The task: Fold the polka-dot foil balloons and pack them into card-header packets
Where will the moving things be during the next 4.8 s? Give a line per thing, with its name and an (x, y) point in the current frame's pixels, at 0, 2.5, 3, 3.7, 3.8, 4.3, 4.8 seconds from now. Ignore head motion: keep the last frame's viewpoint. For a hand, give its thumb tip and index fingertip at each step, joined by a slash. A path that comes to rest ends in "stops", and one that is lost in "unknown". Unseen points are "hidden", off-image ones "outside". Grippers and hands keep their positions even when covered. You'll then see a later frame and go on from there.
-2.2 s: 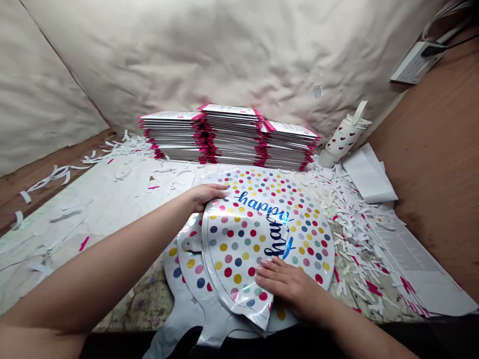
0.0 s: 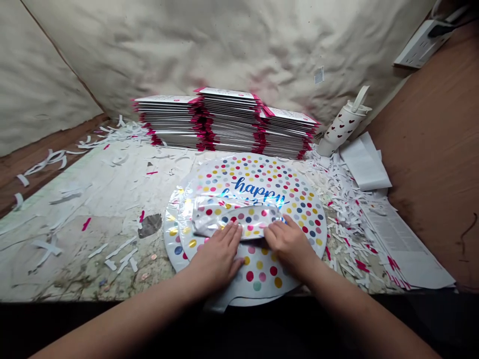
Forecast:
polka-dot foil birthday balloon: (236, 219) hidden (264, 246) (294, 214) (291, 217) (288, 218) hidden
white printed card packet: (404, 244) (338, 173) (264, 210) (240, 252) (238, 251) (245, 250) (248, 247)
right hand: (268, 241)/(258, 238) (358, 222)/(349, 199) (279, 263)/(270, 252) (300, 218)/(300, 216) (298, 221)/(297, 221) (284, 203)/(287, 204) (284, 213)/(278, 209)

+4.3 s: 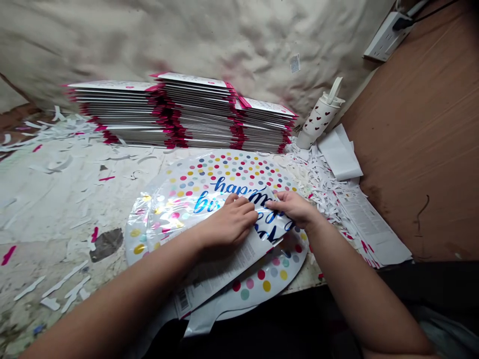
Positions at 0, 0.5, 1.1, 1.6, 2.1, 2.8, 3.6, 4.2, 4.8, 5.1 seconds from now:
white printed card packet: (225, 261) (228, 258) (263, 211) (258, 264) (252, 258) (251, 241) (223, 233) (223, 218) (224, 218) (226, 215)
left hand: (251, 226)/(251, 229) (248, 217)/(248, 220) (245, 234)/(228, 189) (231, 229)/(231, 235) (240, 249)/(236, 267) (232, 240)/(231, 250) (192, 263)/(209, 256) (217, 259)/(227, 254) (222, 245)/(212, 242) (210, 245)/(209, 245)
right hand: (264, 204)/(268, 204) (265, 216)/(259, 211) (266, 237)/(266, 205) (274, 191)/(271, 205) (247, 236)/(241, 240) (281, 232)/(285, 200) (262, 256)/(245, 257) (247, 255)/(238, 253) (244, 248)/(239, 238) (242, 250)/(228, 238)

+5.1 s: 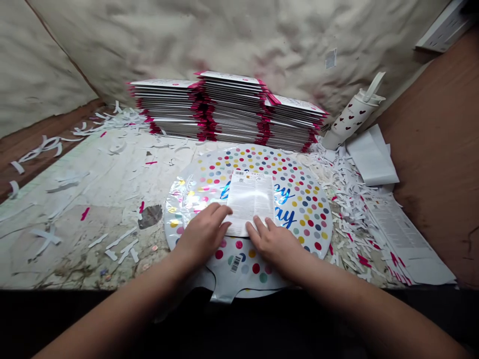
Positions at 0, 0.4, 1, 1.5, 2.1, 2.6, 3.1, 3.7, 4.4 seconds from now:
polka-dot foil birthday balloon: (283, 199) (283, 199) (283, 199) (283, 199) (283, 199) (283, 199) (283, 199) (257, 211) (258, 211)
white printed card packet: (250, 202) (244, 208) (258, 213) (288, 233) (298, 171) (233, 71) (228, 74) stops
left hand: (235, 227)/(233, 227) (242, 227)/(240, 234) (242, 227)/(244, 243) (269, 218)/(268, 232) (262, 196)/(271, 169) (234, 77)/(241, 71) (266, 277)/(266, 263) (252, 293)/(260, 266) (249, 263)/(253, 266)
right hand: (261, 237)/(249, 225) (256, 247)/(247, 238) (250, 235)/(239, 231) (280, 244)/(275, 250) (331, 180)/(326, 168) (322, 208)/(319, 199) (292, 268)/(278, 261) (284, 288)/(271, 266) (275, 274)/(272, 268)

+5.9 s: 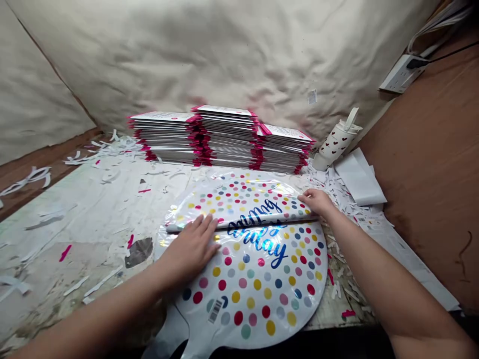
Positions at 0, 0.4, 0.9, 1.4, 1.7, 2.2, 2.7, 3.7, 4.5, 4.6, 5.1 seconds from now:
polka-dot foil birthday balloon: (243, 204) (246, 205) (236, 207) (222, 199) (217, 201) (271, 164) (240, 276) (242, 279) (239, 244) (235, 241) (231, 233)
left hand: (217, 239)/(216, 218) (219, 247)/(217, 222) (265, 247)/(249, 219) (241, 263)/(242, 253) (171, 237)/(176, 240) (205, 258)/(203, 229) (180, 215)/(185, 216) (255, 253)/(267, 240) (212, 246)/(221, 228) (199, 234)/(205, 216) (254, 297)/(252, 255)
right hand: (300, 194)/(304, 196) (264, 237)/(267, 216) (298, 205)/(305, 195) (200, 250)/(180, 230) (200, 242)/(199, 230) (290, 171)/(286, 170) (280, 312)/(260, 299) (279, 312)/(263, 298) (271, 223)/(276, 236) (272, 221)/(276, 235) (263, 239)/(265, 218)

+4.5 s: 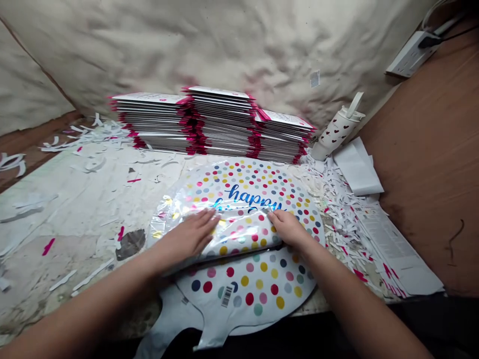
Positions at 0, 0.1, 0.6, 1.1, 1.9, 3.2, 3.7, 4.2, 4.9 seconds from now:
polka-dot foil birthday balloon: (236, 234) (231, 231) (227, 224) (240, 228) (262, 231) (255, 227) (274, 270) (305, 229) (303, 246)
white printed card packet: (397, 251) (397, 251) (397, 251) (397, 251) (397, 251) (397, 236) (275, 224) (252, 257) (246, 270)
left hand: (207, 237)/(216, 218) (194, 225)/(200, 207) (251, 286)/(249, 245) (234, 260)/(238, 234) (243, 245)/(242, 253) (247, 230)/(250, 222) (262, 263)/(275, 256) (243, 275)/(239, 281) (279, 260)/(280, 256)
right hand: (269, 213)/(273, 226) (270, 211)/(273, 225) (260, 229)/(262, 208) (270, 260)/(254, 253) (280, 238)/(274, 240) (410, 241)/(399, 231) (294, 285)/(273, 243) (312, 230)/(309, 225) (304, 253)/(297, 244)

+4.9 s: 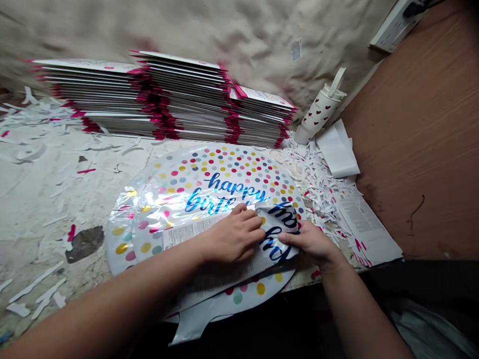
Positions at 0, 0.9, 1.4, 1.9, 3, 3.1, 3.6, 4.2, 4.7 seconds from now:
polka-dot foil birthday balloon: (278, 231) (266, 221) hidden hidden hidden hidden hidden hidden hidden
white printed card packet: (217, 261) (222, 264) (266, 200) (254, 215) (250, 277) (252, 282) (245, 256) (220, 230) (224, 207)
left hand: (254, 247)/(255, 243) (252, 234)/(253, 232) (239, 214)/(247, 204) (235, 245)/(209, 178) (233, 252)/(224, 283) (233, 251)/(227, 279) (222, 243)/(222, 272) (196, 266)/(216, 252) (203, 242)/(204, 241)
right hand: (278, 238)/(274, 229) (261, 212)/(266, 207) (280, 225)/(274, 204) (266, 241)/(268, 202) (243, 240)/(235, 243) (244, 244)/(236, 249) (298, 205)/(296, 197) (247, 267)/(232, 259) (248, 243)/(245, 244)

